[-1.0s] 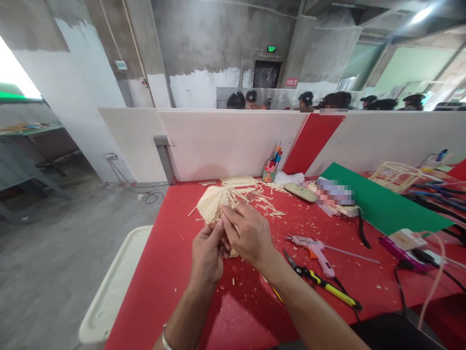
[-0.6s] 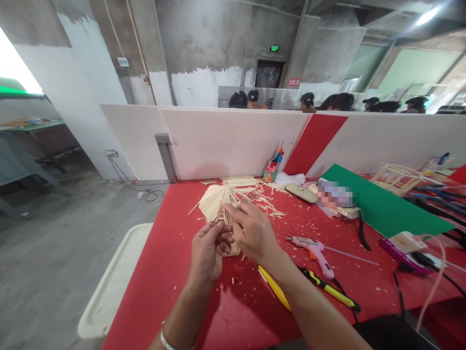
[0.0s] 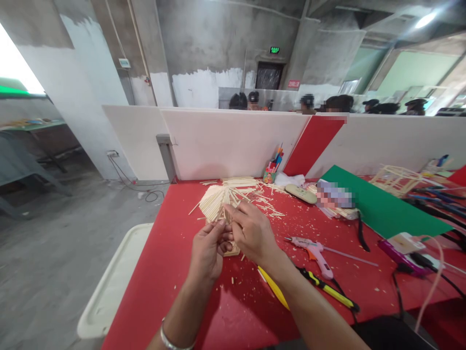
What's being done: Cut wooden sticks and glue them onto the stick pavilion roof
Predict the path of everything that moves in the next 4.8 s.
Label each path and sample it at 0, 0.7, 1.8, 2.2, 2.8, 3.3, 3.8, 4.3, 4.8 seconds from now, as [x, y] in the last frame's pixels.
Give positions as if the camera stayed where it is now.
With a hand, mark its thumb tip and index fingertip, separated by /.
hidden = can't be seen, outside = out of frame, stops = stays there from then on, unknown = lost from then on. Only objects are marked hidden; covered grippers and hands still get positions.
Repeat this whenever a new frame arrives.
short wooden stick: [223, 218] [223, 216] [277, 269] [279, 274] [260, 278] [265, 281] [255, 288] stops
yellow utility knife: [274, 288] [274, 288] [274, 288] [274, 288] [289, 271] [323, 308] [411, 276] [318, 315] [319, 319]
left hand: [229, 221]/[226, 224] [230, 219]/[226, 225] [286, 281]/[280, 277] [291, 286]/[280, 271] [268, 282]/[263, 286] [270, 284]/[267, 291] [265, 300]/[260, 306] [264, 293]/[261, 303] [263, 295]/[260, 302]
right hand: [236, 218]/[223, 203] [234, 218]/[222, 203] [292, 274]/[278, 278] [310, 320]/[321, 281] [281, 285]/[278, 265] [296, 317]/[290, 288] [358, 279]/[350, 259] [295, 326]/[285, 296] [296, 330]/[284, 298]

